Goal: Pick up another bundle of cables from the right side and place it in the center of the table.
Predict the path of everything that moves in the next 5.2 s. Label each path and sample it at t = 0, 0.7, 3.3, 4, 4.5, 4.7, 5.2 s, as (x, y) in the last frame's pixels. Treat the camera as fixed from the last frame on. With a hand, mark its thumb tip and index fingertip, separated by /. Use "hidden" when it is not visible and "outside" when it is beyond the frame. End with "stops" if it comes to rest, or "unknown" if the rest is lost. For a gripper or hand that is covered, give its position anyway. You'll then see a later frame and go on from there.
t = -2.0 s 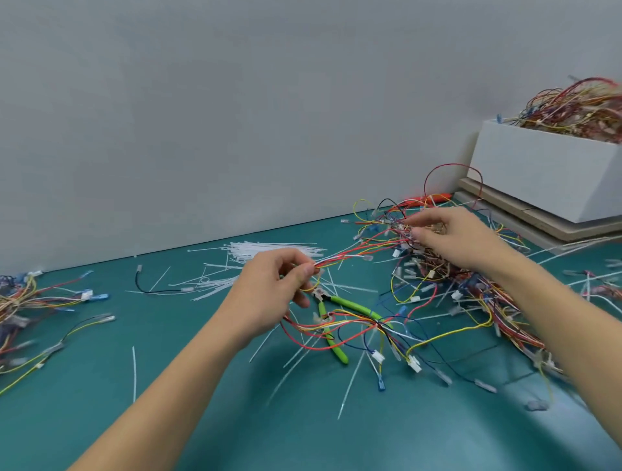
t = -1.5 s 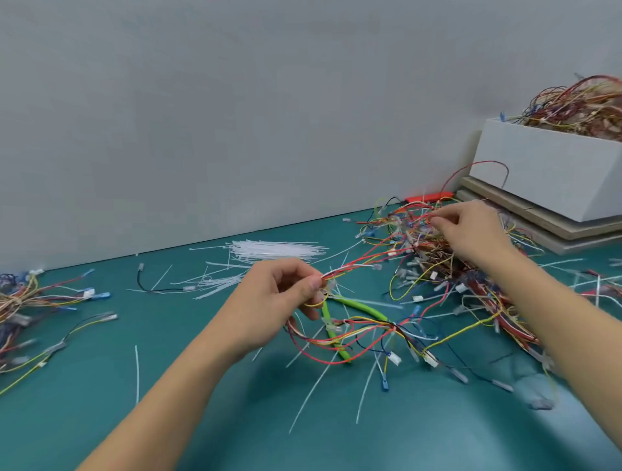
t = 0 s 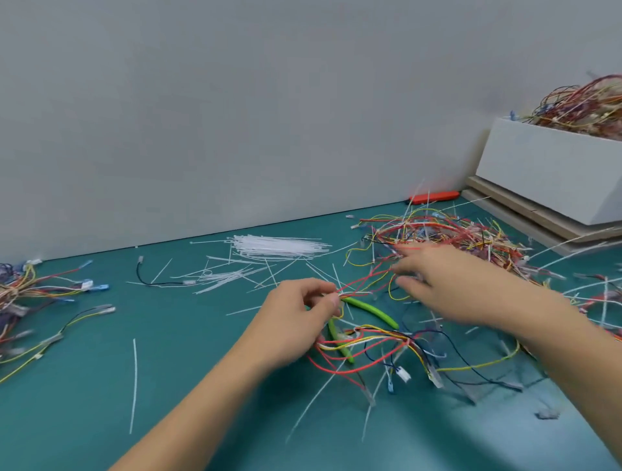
multicolored cable bundle: (369, 336) (447, 267) (93, 388) (98, 382) (98, 415) (98, 415) (101, 406)
green-handled cutting pliers: (348, 316) (348, 316) (348, 316) (348, 316) (348, 316) (348, 316) (327, 316)
left hand: (338, 296)/(340, 290) (468, 298)/(441, 293) (101, 268)/(95, 220) (111, 304)/(95, 276) (140, 298)/(134, 268) (105, 279)/(106, 285) (98, 366)/(113, 348)
right hand: (392, 278)/(398, 283) (438, 193)/(445, 195) outside/(103, 363) (344, 282)/(335, 272) (425, 263)/(414, 253) (377, 272)/(364, 268) (317, 326)/(354, 307)

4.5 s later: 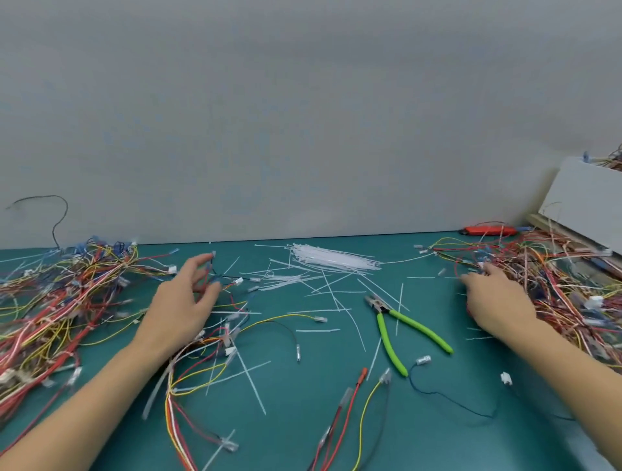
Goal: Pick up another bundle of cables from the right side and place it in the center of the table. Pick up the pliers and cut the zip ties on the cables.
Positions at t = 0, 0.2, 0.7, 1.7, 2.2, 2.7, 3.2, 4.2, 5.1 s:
multicolored cable bundle: (180, 379) (180, 379) (181, 372) (196, 288) (215, 290) (226, 282) (256, 294) (263, 301) (288, 297)
green-handled cutting pliers: (394, 323) (394, 323) (383, 327) (324, 213) (301, 232) (310, 208) (335, 181) (310, 205) (338, 181)
left hand: (220, 285)/(218, 260) (198, 265)/(196, 271) (184, 338)/(196, 324) (238, 212)/(247, 212) (238, 225)/(251, 209) (238, 201)/(240, 191) (289, 227)/(293, 222) (298, 244)/(305, 240) (287, 233)/(302, 231)
right hand: (480, 294)/(469, 282) (433, 295)/(419, 290) (371, 336)/(406, 325) (342, 200)/(294, 230) (322, 224)/(274, 256) (321, 234)/(294, 228) (306, 213)/(313, 193) (308, 240)/(296, 215) (319, 209)/(320, 191)

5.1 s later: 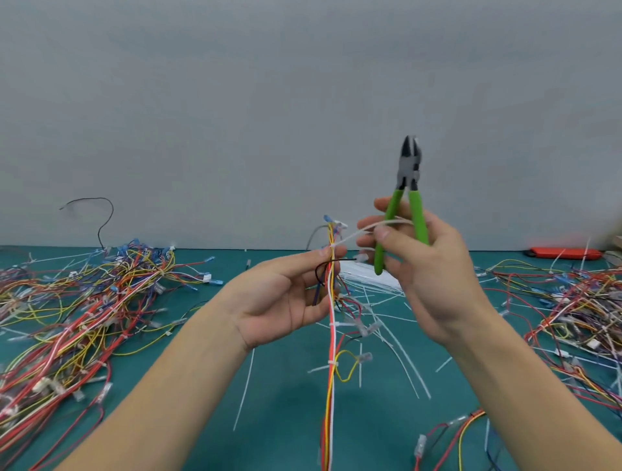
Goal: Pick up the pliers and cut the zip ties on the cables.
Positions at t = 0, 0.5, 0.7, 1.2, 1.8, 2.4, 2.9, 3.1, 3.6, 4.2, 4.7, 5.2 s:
multicolored cable bundle: (332, 330) (331, 294) (330, 295) (329, 302) (335, 305) (303, 330) (303, 334) (314, 329) (319, 333) (307, 332) (308, 332) (312, 337)
green-handled cutting pliers: (405, 199) (353, 245) (349, 258) (347, 263) (372, 246) (405, 221) (388, 227) (415, 214) (439, 207) (388, 255) (383, 257) (422, 210)
left hand: (334, 254)/(350, 251) (299, 216)/(304, 218) (301, 215)/(307, 215) (309, 225)/(316, 226) (311, 226)/(318, 229) (295, 221)/(313, 228) (347, 265)/(342, 228) (347, 279)/(340, 244) (356, 272)/(350, 241) (329, 243)/(320, 223) (333, 252)/(325, 227) (320, 239)/(331, 239)
right hand: (373, 229)/(374, 207) (351, 248)/(335, 255) (348, 248)/(330, 267) (350, 250)/(327, 272) (373, 232)/(350, 255) (365, 249)/(380, 226) (349, 262)/(362, 238) (371, 245)/(388, 226) (395, 226)/(407, 213) (380, 277)/(378, 251) (378, 274)/(373, 262) (396, 229)/(407, 219)

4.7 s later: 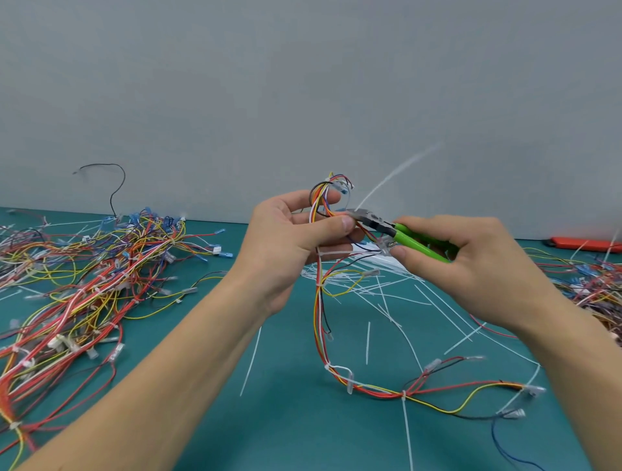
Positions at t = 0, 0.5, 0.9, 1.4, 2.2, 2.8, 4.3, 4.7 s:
multicolored cable bundle: (319, 306) (322, 311) (323, 313) (334, 315) (358, 311) (345, 280) (365, 278) (383, 270)
green-handled cutting pliers: (401, 233) (447, 185) (443, 258) (408, 225) (415, 213) (369, 255) (420, 225) (435, 216)
left hand: (348, 226)/(341, 200) (336, 213)/(346, 213) (336, 236)/(347, 218) (351, 236)/(350, 242) (351, 238)/(361, 245) (326, 210)/(338, 210) (367, 226)/(356, 257) (373, 236)/(375, 246)
right hand: (395, 250)/(390, 238) (417, 205)/(429, 195) (423, 230)/(430, 239) (364, 250)/(381, 237) (383, 227)/(391, 225) (364, 245)/(350, 267) (381, 247)/(390, 229) (391, 235)/(402, 218)

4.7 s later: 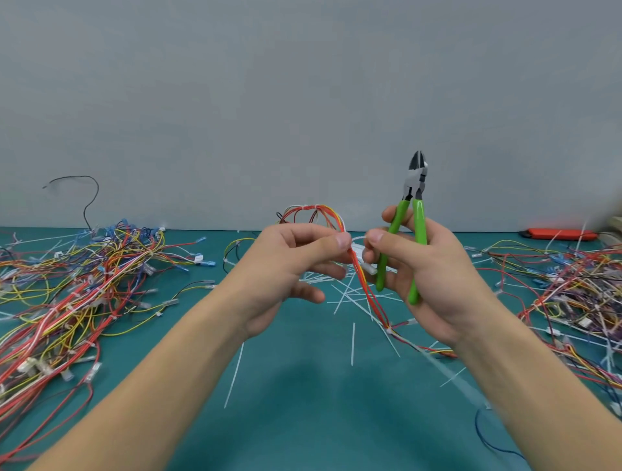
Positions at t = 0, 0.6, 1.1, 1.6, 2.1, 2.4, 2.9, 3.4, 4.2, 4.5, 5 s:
multicolored cable bundle: (361, 272) (332, 248) (329, 252) (326, 253) (319, 248) (351, 222) (318, 227) (319, 229) (318, 235) (320, 235) (313, 237)
green-handled cutting pliers: (409, 216) (381, 239) (356, 256) (367, 246) (366, 248) (406, 226) (376, 253) (355, 271) (354, 275) (355, 275) (383, 255)
left hand: (349, 239)/(352, 248) (316, 215)/(317, 206) (316, 217)/(314, 211) (315, 220)/(317, 212) (299, 204)/(299, 204) (356, 240)/(352, 247) (319, 212)/(322, 214) (320, 222)/(323, 222) (318, 226)/(323, 222) (324, 228)/(328, 228) (309, 220)/(317, 221)
right hand: (367, 237)/(378, 219) (361, 234)/(353, 247) (346, 257)/(340, 275) (350, 242)/(348, 267) (334, 282)/(348, 269) (368, 247)/(377, 227) (347, 263)/(349, 265) (340, 270)/(332, 284) (338, 273)/(331, 290) (339, 271)/(333, 289) (356, 254)/(355, 261)

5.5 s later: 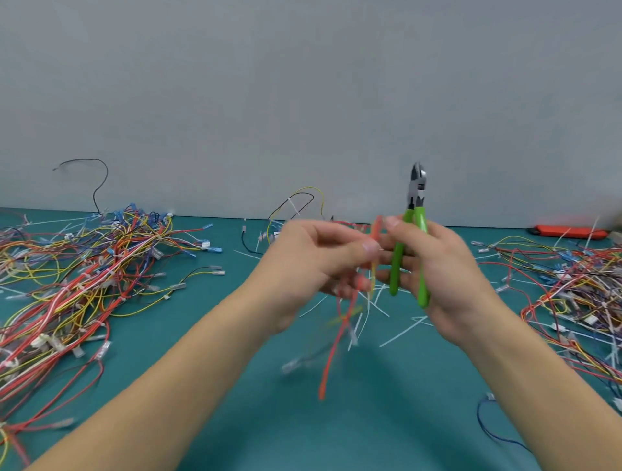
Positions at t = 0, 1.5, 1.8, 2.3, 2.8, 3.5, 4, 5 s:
multicolored cable bundle: (373, 248) (381, 231) (364, 237) (348, 271) (326, 274) (326, 278) (328, 281) (325, 229)
green-handled cutting pliers: (413, 223) (466, 214) (434, 225) (421, 223) (359, 271) (356, 273) (358, 276) (338, 416)
left hand: (372, 250)/(374, 253) (292, 196)/(291, 196) (307, 246)/(312, 256) (323, 217)/(327, 214) (325, 218)/(328, 214) (330, 226)/(331, 223) (329, 233)/(329, 229) (244, 128)/(245, 126)
right hand: (382, 224)/(381, 229) (441, 252)/(444, 236) (411, 248)/(411, 239) (390, 220)/(397, 242) (337, 253)/(329, 282) (335, 257)/(327, 286) (338, 260)/(335, 290) (328, 455)/(342, 392)

